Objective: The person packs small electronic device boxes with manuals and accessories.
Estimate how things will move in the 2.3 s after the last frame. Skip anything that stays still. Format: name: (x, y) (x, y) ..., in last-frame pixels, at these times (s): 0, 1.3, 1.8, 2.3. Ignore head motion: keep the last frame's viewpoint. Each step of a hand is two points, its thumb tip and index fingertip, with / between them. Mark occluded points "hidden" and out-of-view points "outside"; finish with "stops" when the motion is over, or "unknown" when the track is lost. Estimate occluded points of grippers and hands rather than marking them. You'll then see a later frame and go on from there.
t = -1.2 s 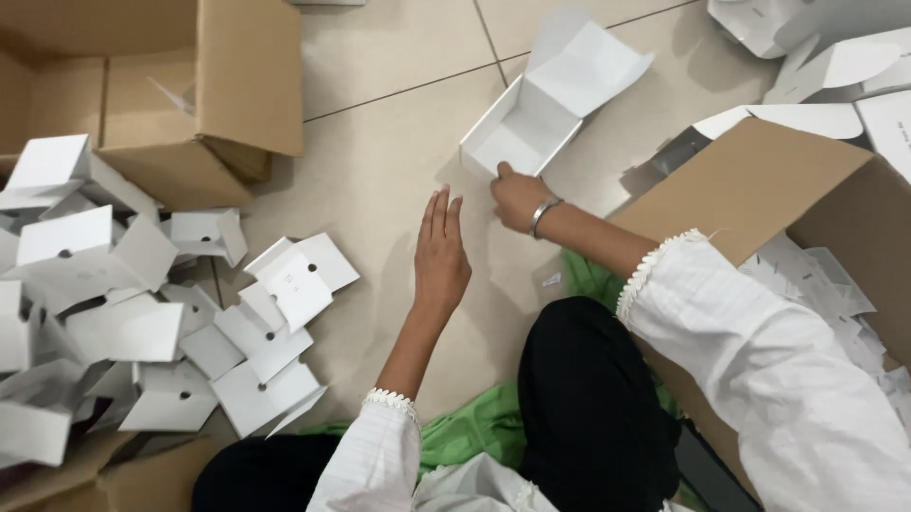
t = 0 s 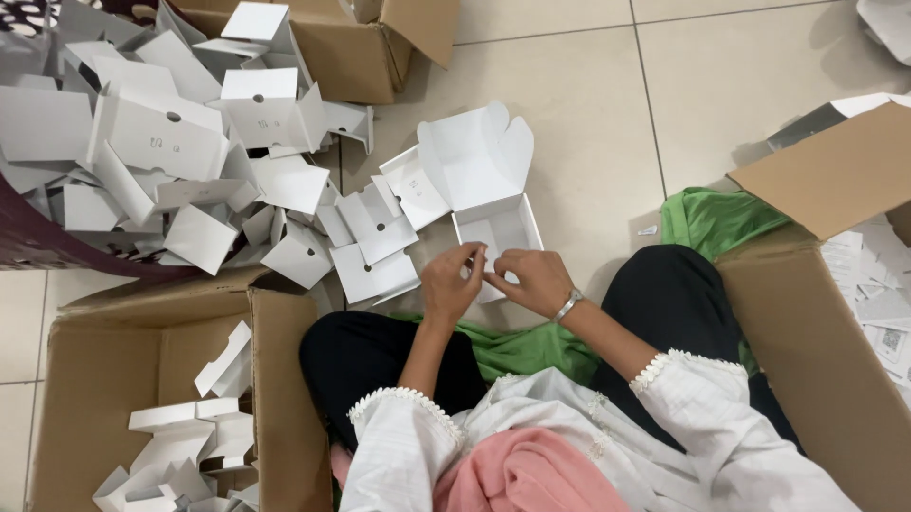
white product box with open lid: (492, 216) (432, 225) (432, 225) (501, 211)
small folded white cardboard insert: (226, 363) (171, 354) (196, 297) (489, 238)
left hand: (483, 253)/(483, 249) (204, 306)/(188, 288) (213, 318)/(191, 311) (474, 252)/(471, 232)
right hand: (490, 281)/(503, 283) (273, 289)/(247, 266) (278, 322)/(257, 294) (517, 273)/(509, 269)

